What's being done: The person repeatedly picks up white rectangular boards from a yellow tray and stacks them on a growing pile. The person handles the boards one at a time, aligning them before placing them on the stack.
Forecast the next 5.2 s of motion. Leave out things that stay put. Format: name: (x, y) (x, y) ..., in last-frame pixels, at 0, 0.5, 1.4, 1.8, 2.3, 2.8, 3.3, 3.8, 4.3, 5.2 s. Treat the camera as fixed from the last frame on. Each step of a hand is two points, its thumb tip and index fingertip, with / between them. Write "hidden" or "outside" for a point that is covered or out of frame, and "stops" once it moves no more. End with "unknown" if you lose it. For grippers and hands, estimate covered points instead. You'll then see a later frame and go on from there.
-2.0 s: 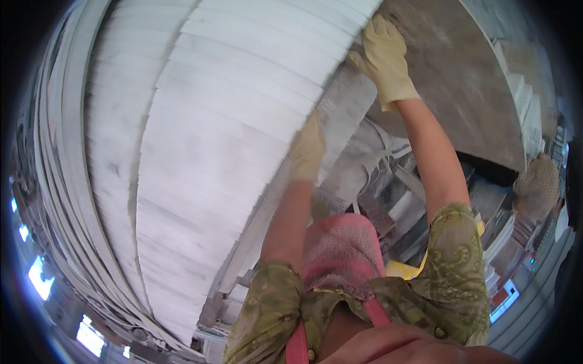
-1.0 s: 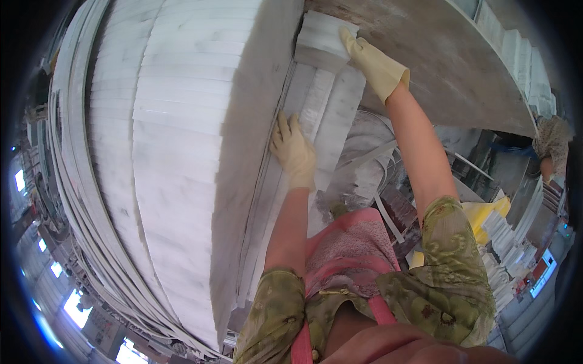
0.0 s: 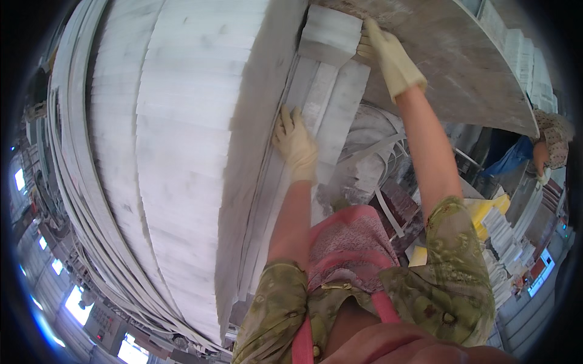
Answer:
left hand: (302, 126)/(297, 109) (305, 127)/(297, 109) (304, 124)/(298, 108) (311, 123)/(299, 105) (319, 131)/(309, 108) (318, 133)/(308, 109) unknown
right hand: (371, 24)/(356, 33) (345, 25)/(351, 35) (356, 57)/(360, 36) (346, 39)/(352, 24) (342, 30)/(345, 24) (339, 29)/(354, 25) (337, 34)/(348, 26) (314, 50)/(321, 8) (313, 41)/(309, 15) (333, 24)/(353, 15)

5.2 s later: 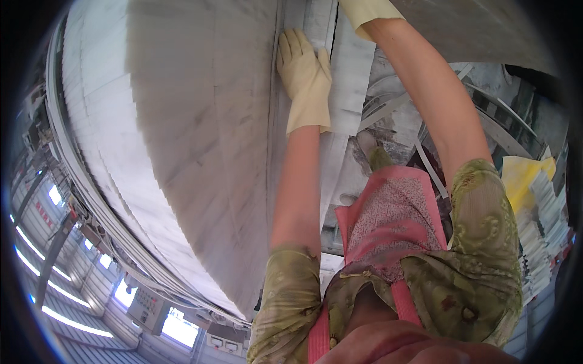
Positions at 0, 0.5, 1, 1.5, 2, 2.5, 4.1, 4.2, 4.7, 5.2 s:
left hand: (324, 49)/(299, 29) (316, 48)/(295, 29) (299, 134)/(277, 119) (350, 245)/(352, 240) (398, 299)/(395, 293) (432, 307)/(427, 305) (462, 296)/(464, 290) (461, 295)/(464, 289) (452, 292)/(455, 285) (448, 288)/(449, 281)
right hand: outside outside (418, 159)/(416, 152) (402, 237)/(399, 232) (404, 285)/(401, 280) (444, 283)/(443, 277) (471, 274)/(478, 273) (472, 271)/(478, 271) (472, 272)/(480, 273) (474, 277)/(479, 271)

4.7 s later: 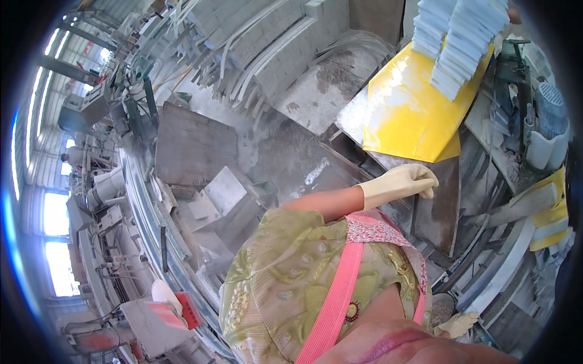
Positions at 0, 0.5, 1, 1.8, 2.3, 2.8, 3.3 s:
small white marble tile: hidden (474, 246) (389, 102) (369, 89) (389, 103) (397, 104) (399, 105)
small white marble tile: hidden hidden hidden hidden hidden (486, 224) (401, 128)
left hand: (432, 182)/(435, 185) (418, 171)/(417, 174) (404, 106)/(398, 106) (382, 98)/(380, 100) (395, 112)/(384, 103) (404, 113)/(390, 107) (413, 116)/(395, 105)
right hand: (460, 314)/(477, 314) (478, 253)/(485, 245) (391, 120)/(388, 112) (466, 311)/(481, 307) (479, 298)/(498, 287) (489, 235)/(495, 224) (390, 129)/(400, 116)

